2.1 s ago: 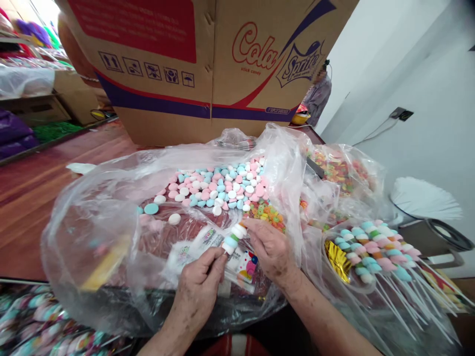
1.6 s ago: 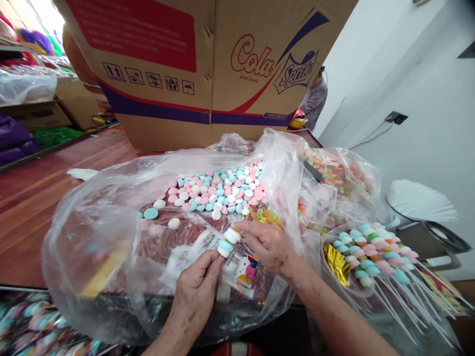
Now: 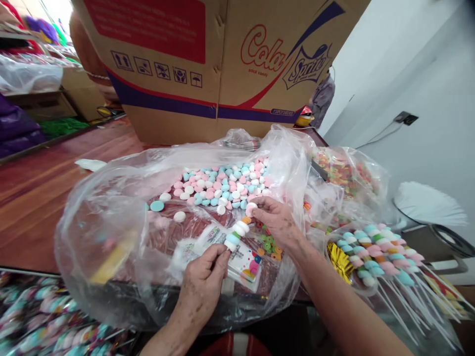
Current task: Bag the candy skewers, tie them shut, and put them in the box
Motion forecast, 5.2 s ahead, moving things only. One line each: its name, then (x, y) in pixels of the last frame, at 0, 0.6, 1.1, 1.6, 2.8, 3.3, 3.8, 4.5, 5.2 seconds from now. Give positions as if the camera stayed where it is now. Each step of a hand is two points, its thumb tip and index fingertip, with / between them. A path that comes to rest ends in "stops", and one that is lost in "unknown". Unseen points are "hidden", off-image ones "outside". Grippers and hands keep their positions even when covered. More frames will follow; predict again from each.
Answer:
candy skewer with white and pink tip: (237, 232) (238, 233) (241, 230) (240, 231) (238, 233) (234, 225) (390, 205) (392, 220) (394, 235)
clear printed candy bag: (232, 256) (232, 256) (232, 256) (232, 256) (232, 256) (232, 256) (232, 256) (232, 256) (245, 257)
pale pink marshmallow: (251, 209) (254, 209) (252, 215) (250, 216) (250, 224) (249, 218) (407, 204) hidden hidden
left hand: (230, 253)/(229, 264) (230, 252)/(229, 264) (230, 257)/(231, 263) (230, 257)/(232, 262) (229, 255)/(228, 263) (235, 254)/(230, 251) unknown
right hand: (252, 209)/(249, 206) (256, 216)/(251, 208) (260, 214)/(255, 210) (257, 218)/(250, 213) (256, 225)/(246, 220) (251, 232)/(253, 206) (406, 217)/(403, 196) (361, 251)/(359, 231) (284, 277)/(280, 270)

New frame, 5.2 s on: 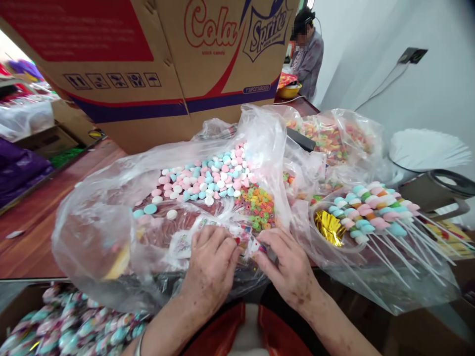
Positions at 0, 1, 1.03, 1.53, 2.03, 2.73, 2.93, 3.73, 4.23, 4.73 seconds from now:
candy skewer with blue tip: hidden hidden hidden hidden hidden (420, 198) (406, 199) (313, 226) (313, 228) (307, 240)
clear printed candy bag: (232, 240) (264, 258) (264, 259) (270, 248) (269, 238) (268, 235) (268, 234) (249, 236) (249, 236) (251, 243)
left hand: (236, 245)/(237, 256) (279, 250)/(267, 265) (281, 252)/(269, 264) (286, 245)/(277, 259) (280, 237)/(273, 252) unknown
right hand: (260, 251)/(257, 246) (298, 243)/(304, 258) (300, 243)/(305, 257) (305, 240)/(303, 246) (299, 240)/(296, 231) (427, 220)/(416, 214) (423, 228)/(411, 230) (384, 243)/(366, 239) (381, 245)/(365, 238) (372, 246)/(358, 247)

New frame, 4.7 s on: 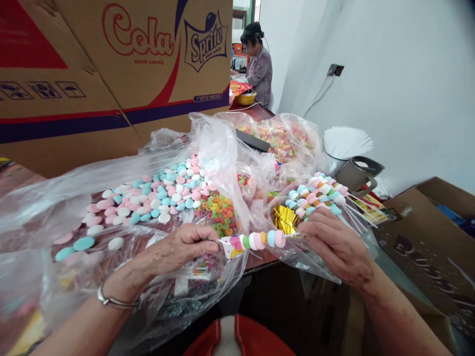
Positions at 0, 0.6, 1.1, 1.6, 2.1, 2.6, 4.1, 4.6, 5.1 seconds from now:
candy skewer with blue tip: (256, 241) (246, 242) (247, 250) (246, 252) (231, 266) (226, 264) (219, 270) (203, 287) (204, 297)
clear printed candy bag: (212, 257) (209, 256) (210, 275) (208, 274) (197, 288) (192, 285) (187, 297) (197, 292) (206, 295)
left hand: (219, 247)/(214, 258) (221, 251)/(215, 256) (233, 288)/(225, 280) (238, 291)/(234, 273) (243, 303)/(244, 265) (226, 299)/(238, 258) (218, 322)/(223, 281) (242, 311)/(236, 277) (242, 288)/(235, 288)
right hand: (307, 234)/(297, 237) (295, 230)/(292, 242) (292, 226)/(291, 237) (288, 232)/(288, 245) (274, 239)/(279, 254) (270, 239)/(272, 253) (264, 243)/(264, 254) (244, 265)/(248, 279) (243, 260)/(250, 269)

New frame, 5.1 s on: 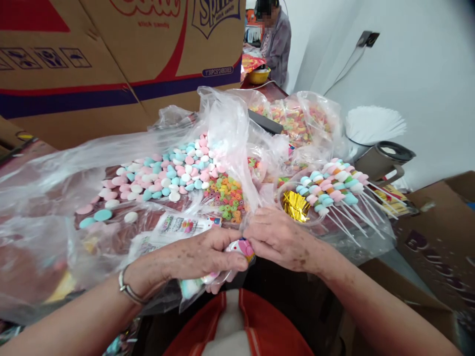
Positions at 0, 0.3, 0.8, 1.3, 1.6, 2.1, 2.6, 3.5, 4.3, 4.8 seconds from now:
candy skewer with blue tip: (212, 270) (214, 258) (220, 243) (210, 269) (213, 262) (213, 268) (234, 239) (246, 233) (244, 238) (221, 260)
clear printed candy bag: (213, 268) (215, 257) (220, 243) (211, 268) (214, 261) (213, 268) (237, 238) (246, 233) (244, 238) (221, 260)
gold twist tie: hidden hidden hidden hidden hidden hidden hidden (284, 183) (259, 206) hidden
left hand: (249, 265)/(242, 265) (248, 219)/(242, 248) (243, 208)/(233, 224) (238, 235)/(242, 240) (241, 233)/(244, 252) (248, 246)/(237, 266) (253, 233)/(250, 244) (263, 210)/(258, 218) (262, 207)/(257, 215) (257, 264)/(252, 266)
right hand: (250, 239)/(257, 248) (257, 209)/(246, 194) (230, 227)/(236, 216) (239, 234)/(234, 223) (247, 224)/(242, 233) (255, 247)/(239, 234) (285, 211)/(281, 219) (289, 187)/(284, 195) (264, 210)/(263, 225) (258, 250)/(247, 256)

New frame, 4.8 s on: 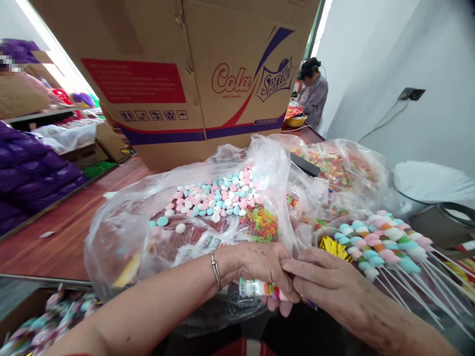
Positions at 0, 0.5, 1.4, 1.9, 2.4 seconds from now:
candy skewer with blue tip: (263, 289) (258, 261) (249, 216) hidden hidden
clear printed candy bag: (263, 289) (258, 261) (249, 216) hidden hidden
clear printed candy bag: (217, 244) (217, 244) (217, 244) (222, 252) (228, 260)
left hand: (299, 305)/(295, 305) (298, 264)/(304, 265) (268, 243)/(259, 226) unknown
right hand: (303, 290)/(288, 293) (307, 248)/(302, 257) (249, 255)/(240, 247) unknown

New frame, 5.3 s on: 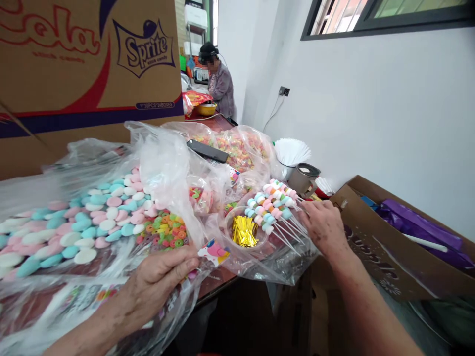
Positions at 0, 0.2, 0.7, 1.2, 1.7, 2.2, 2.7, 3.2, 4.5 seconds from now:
candy skewer with white and pink tip: (284, 189) (285, 190) (240, 231) (234, 235) (234, 235) (236, 244) (230, 263) (220, 268) (207, 307)
clear printed candy bag: hidden (187, 267) (172, 273) (167, 273) (172, 276) (176, 277) (174, 290) (174, 298) (160, 349)
pale pink marshmallow: hidden hidden (222, 232) (216, 235) (216, 236) (219, 248) (212, 268) hidden hidden
right hand: (301, 209)/(299, 207) (304, 213)/(303, 216) (285, 234)/(276, 231) (280, 236)/(271, 234) (281, 237)/(270, 236) (284, 243)/(272, 243) (273, 249)/(268, 257) (263, 251)/(260, 261) (249, 267)/(253, 278)

